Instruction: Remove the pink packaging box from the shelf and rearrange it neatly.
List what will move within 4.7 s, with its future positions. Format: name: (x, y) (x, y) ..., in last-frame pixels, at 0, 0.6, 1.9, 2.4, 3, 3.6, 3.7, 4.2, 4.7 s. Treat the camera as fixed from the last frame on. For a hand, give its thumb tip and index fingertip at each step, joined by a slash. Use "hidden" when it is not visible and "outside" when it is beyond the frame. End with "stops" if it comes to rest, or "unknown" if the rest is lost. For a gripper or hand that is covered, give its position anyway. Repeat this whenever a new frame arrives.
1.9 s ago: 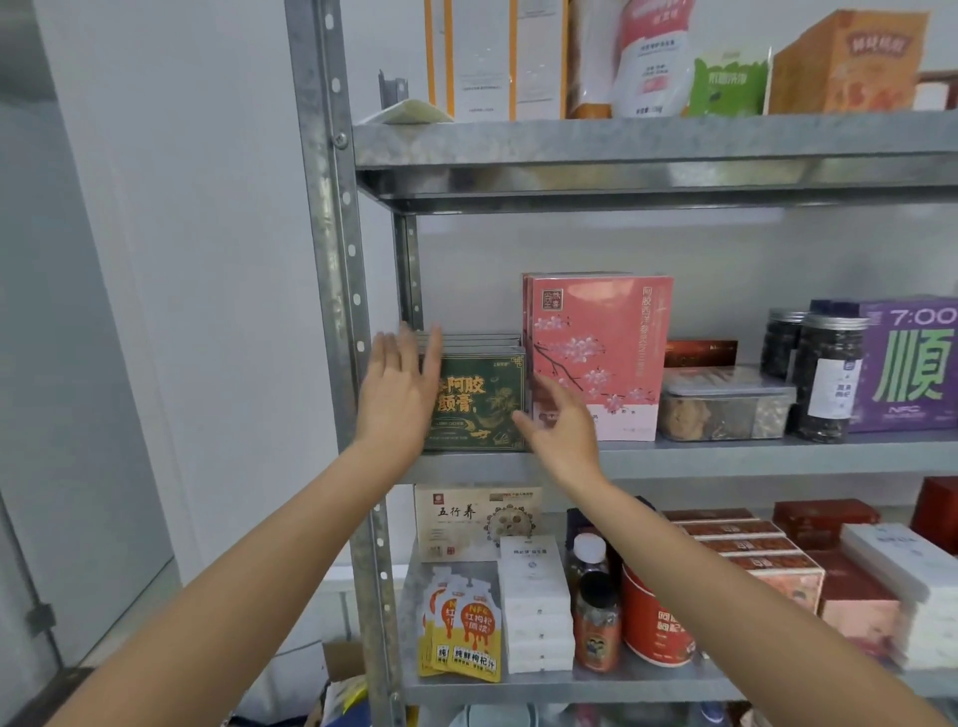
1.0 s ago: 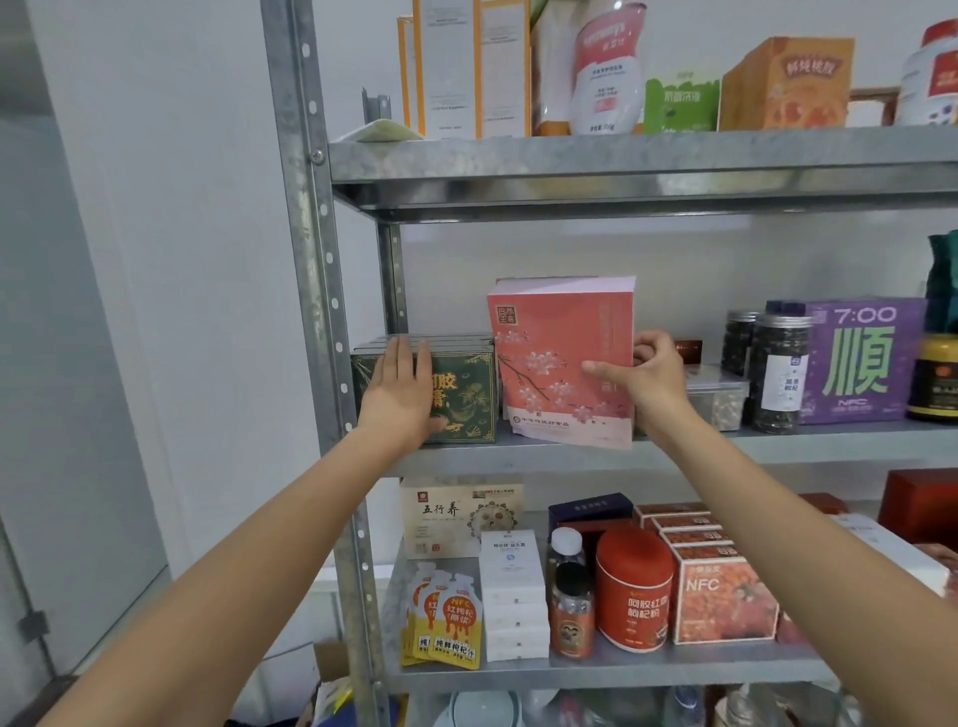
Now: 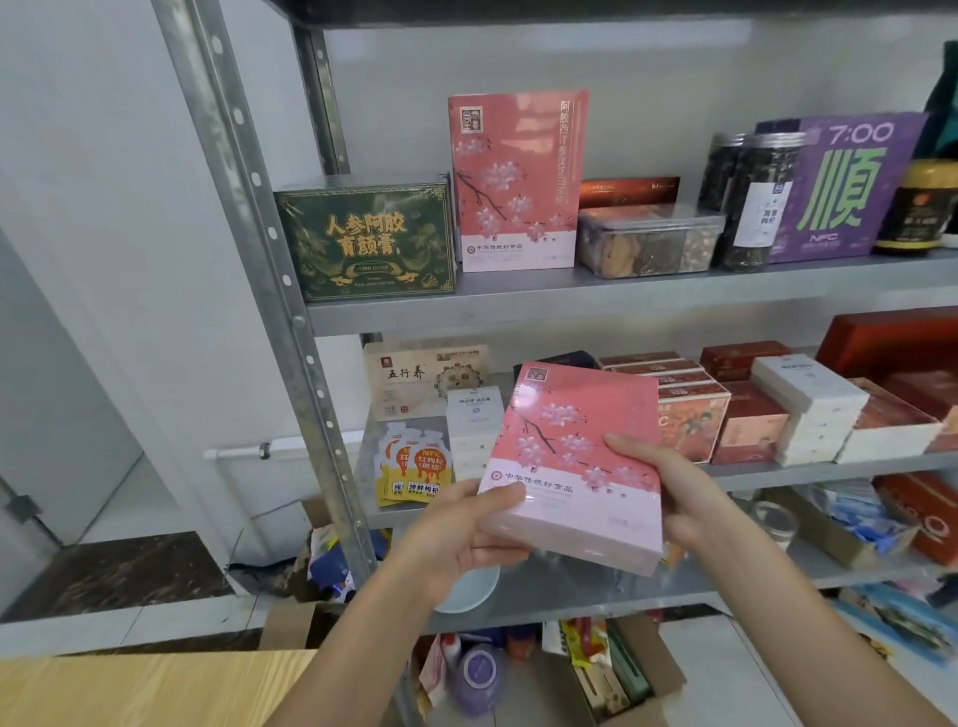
pink cherry-blossom box: (578, 462) (562, 470) (588, 432) (605, 436) (572, 414) (562, 437) (559, 429) (564, 342) (533, 244)
left hand: (528, 494)/(519, 486) (501, 482)/(503, 478) (561, 469)/(537, 448) (536, 460)/(531, 440) (525, 458)/(529, 453) (566, 434)/(558, 440) (547, 435)/(542, 439) (523, 297)/(501, 270) (490, 185)/(482, 120)
right hand: (598, 447)/(592, 445) (585, 486)/(570, 478) (644, 475)/(614, 464) (640, 433)/(637, 427) (612, 472)/(600, 459) (524, 539)/(576, 428) (592, 487)/(619, 408) (615, 449)/(622, 391) (565, 336)/(589, 286)

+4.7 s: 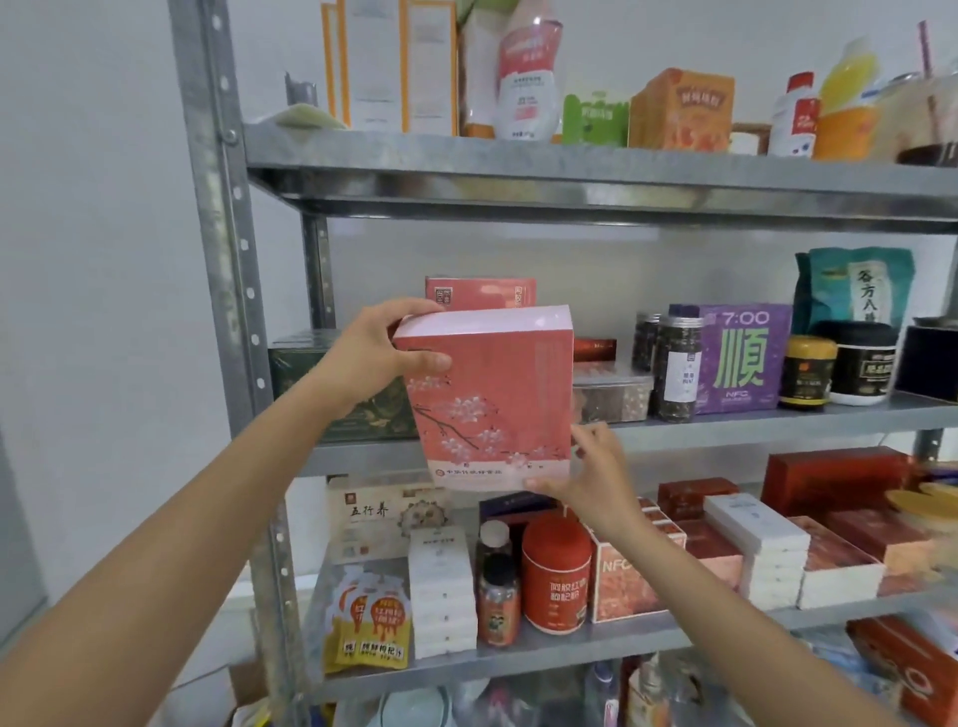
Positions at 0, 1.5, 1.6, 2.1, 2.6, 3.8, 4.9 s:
pink cherry-blossom box: (491, 400) (385, 466) (383, 465) (390, 452) (485, 347) stops
pink cherry-blossom box: (481, 294) (482, 345) (485, 347) (554, 328) (636, 437) (594, 467) (585, 372)
left hand: (454, 359)/(449, 311) (393, 355)/(361, 350) (390, 356)/(357, 354) (382, 341)/(355, 339) (454, 261)/(432, 261) (467, 312)/(460, 303) (625, 398)/(588, 384)
right hand: (521, 479)/(542, 434) (496, 315)/(515, 268) (499, 322)/(528, 279) (579, 244)/(591, 257) (657, 353)/(654, 363) (617, 380)/(610, 391) (575, 461)/(625, 433)

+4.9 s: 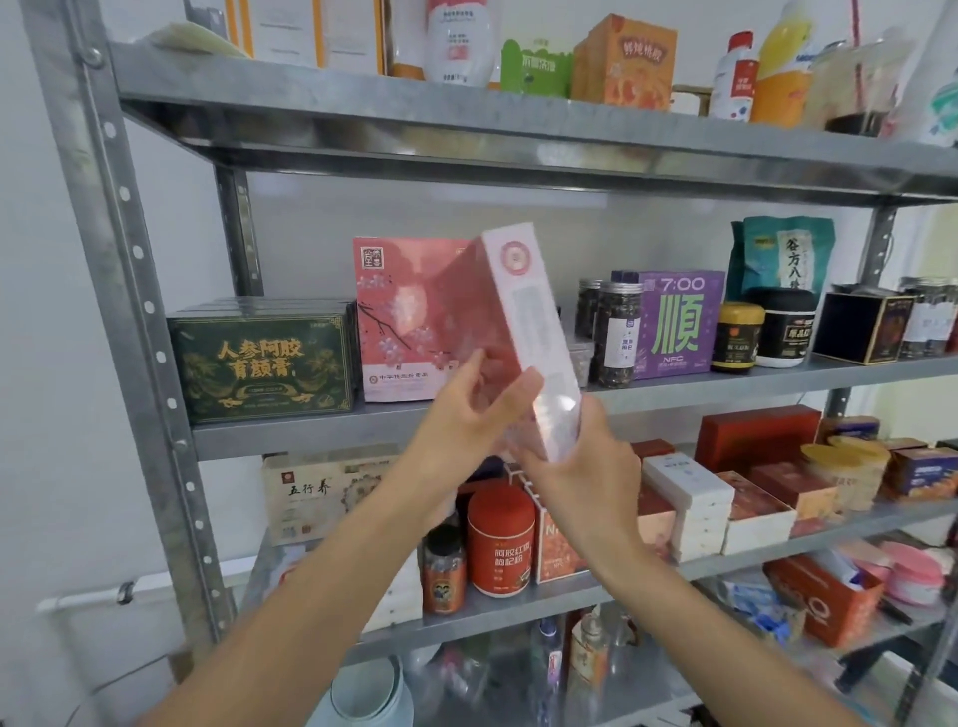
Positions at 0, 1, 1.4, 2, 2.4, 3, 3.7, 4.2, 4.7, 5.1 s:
pink cherry-blossom box: (412, 318) (412, 318) (412, 318) (412, 318) (406, 304) (398, 283) (386, 368) (391, 388) (369, 391) (340, 378)
pink cherry-blossom box: (512, 339) (465, 353) (443, 325) (436, 321) (445, 321) (481, 330) (413, 463) (389, 485) (366, 486) (358, 471)
pink cherry-blossom box: (382, 246) (382, 246) (382, 246) (382, 246) (382, 246) (382, 246) (382, 246) (382, 246) (396, 267) (380, 285)
left hand: (554, 365)/(523, 352) (433, 343)/(409, 306) (415, 311)/(381, 275) (412, 305)/(380, 274) (419, 292)/(362, 239) (440, 358)/(372, 270) (371, 438)/(365, 358) (352, 452)/(372, 376) (331, 453)/(357, 379) (315, 454)/(334, 370)
right hand: (510, 433)/(561, 403) (505, 427)/(514, 385) (468, 314)/(488, 285) (452, 288)/(460, 277) (461, 298)/(461, 280) (507, 310)/(501, 296) (505, 324)/(522, 307) (432, 341)/(432, 261) (411, 297)/(424, 229) (430, 305)/(425, 244)

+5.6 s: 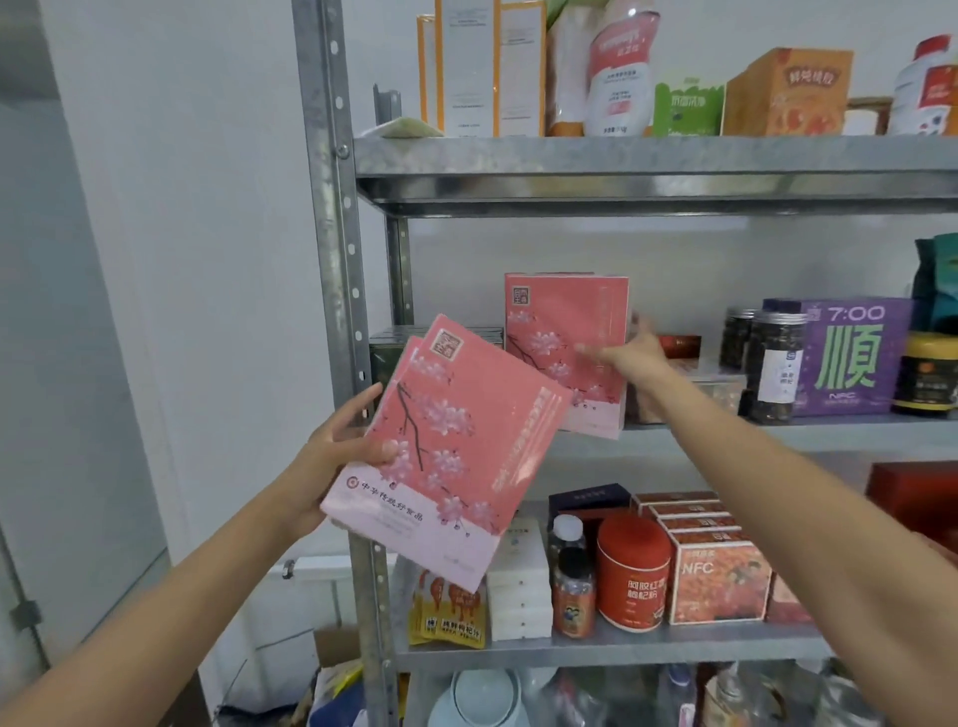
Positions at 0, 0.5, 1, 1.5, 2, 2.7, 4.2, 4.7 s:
pink cherry-blossom box: (403, 364) (431, 340) (524, 309) (526, 313) hidden hidden hidden hidden
pink cherry-blossom box: (452, 450) (507, 379) (611, 330) (600, 343) (581, 350) (594, 346) stops
pink cherry-blossom box: (569, 352) (703, 394) (827, 468) (820, 448) (782, 437) (759, 428) (803, 484) (772, 480)
left hand: (399, 463)/(396, 389) (466, 415)/(422, 348) (587, 367)/(515, 312) (572, 377)/(522, 319) (571, 410)/(520, 316) (685, 421)/(629, 408) (736, 456)/(707, 485) (695, 501)/(660, 480)
right hand: (574, 348)/(614, 317) (718, 387)/(740, 374) (830, 464)/(818, 436) (792, 449)/(785, 421) (752, 442)/(739, 420) (729, 429)/(716, 412) (799, 510)/(724, 525) (789, 501)/(723, 493)

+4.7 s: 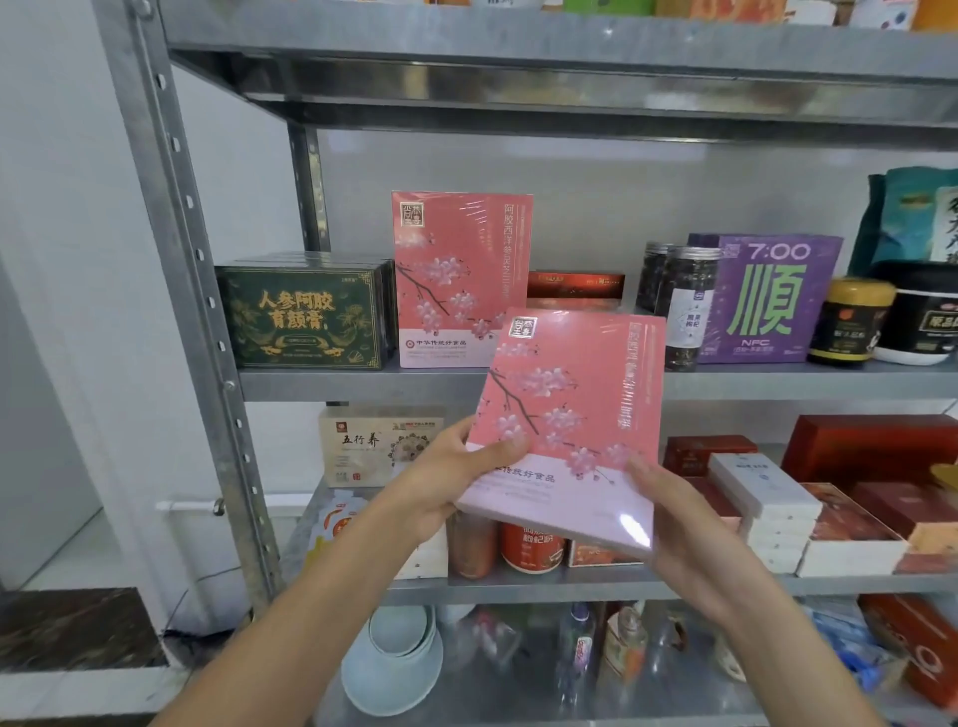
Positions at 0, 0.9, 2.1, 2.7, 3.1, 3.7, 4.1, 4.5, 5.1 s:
pink cherry-blossom box: (569, 427) (645, 398) (452, 354) (456, 275) (472, 285) (467, 281) (470, 279) (463, 286) (462, 284)
pink cherry-blossom box: hidden hidden hidden hidden hidden hidden hidden (496, 191) (477, 182)
left hand: (536, 449)/(522, 425) (582, 501)/(596, 407) (332, 327)/(408, 321) (398, 183)/(381, 208) (426, 180)/(413, 215) (417, 193)/(369, 193) (497, 169)/(462, 193) (482, 190)/(473, 193) (485, 185)/(478, 193)
right hand: (623, 451)/(585, 441) (702, 436)/(686, 413) (528, 459)/(567, 406) (507, 283)/(565, 211) (484, 265)/(510, 214) (474, 249)/(523, 199) (507, 212)/(511, 205) (544, 196)/(532, 194) (502, 181)/(489, 199)

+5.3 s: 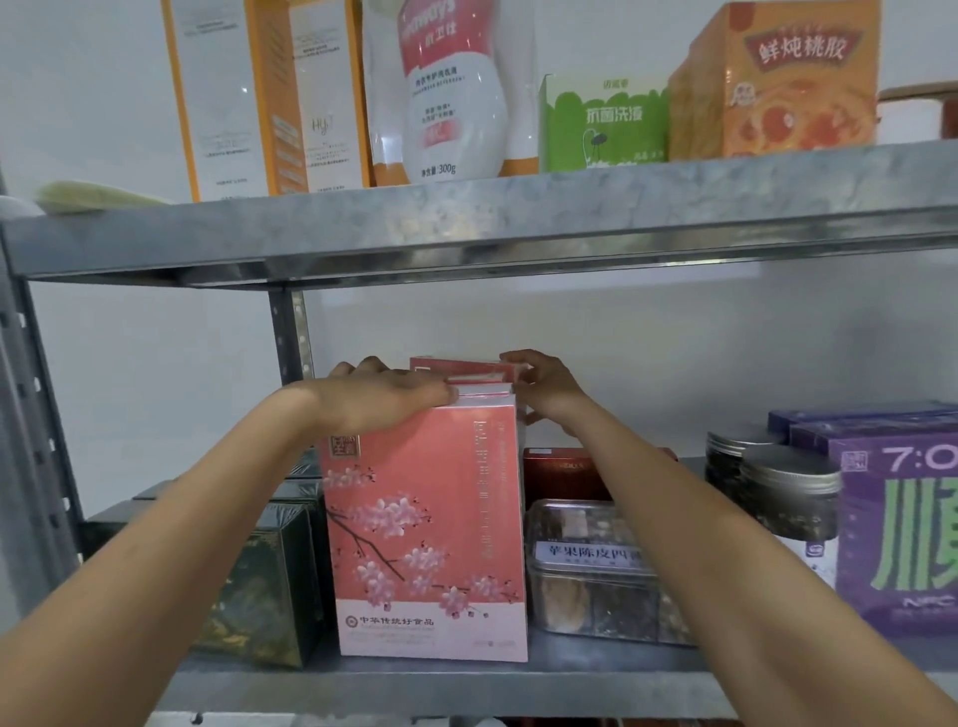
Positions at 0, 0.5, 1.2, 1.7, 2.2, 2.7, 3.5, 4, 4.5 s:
pink cherry-blossom box: (467, 370) (470, 351) (479, 377) (418, 658) hidden hidden outside outside outside
left hand: (454, 387)/(458, 381) (451, 379)/(453, 367) (439, 441)/(400, 370) (464, 447)/(323, 309) (637, 549)/(497, 328) outside outside outside outside
right hand: (494, 385)/(499, 359) (508, 345)/(530, 318) (547, 369)/(565, 315) (608, 492)/(635, 404) unknown

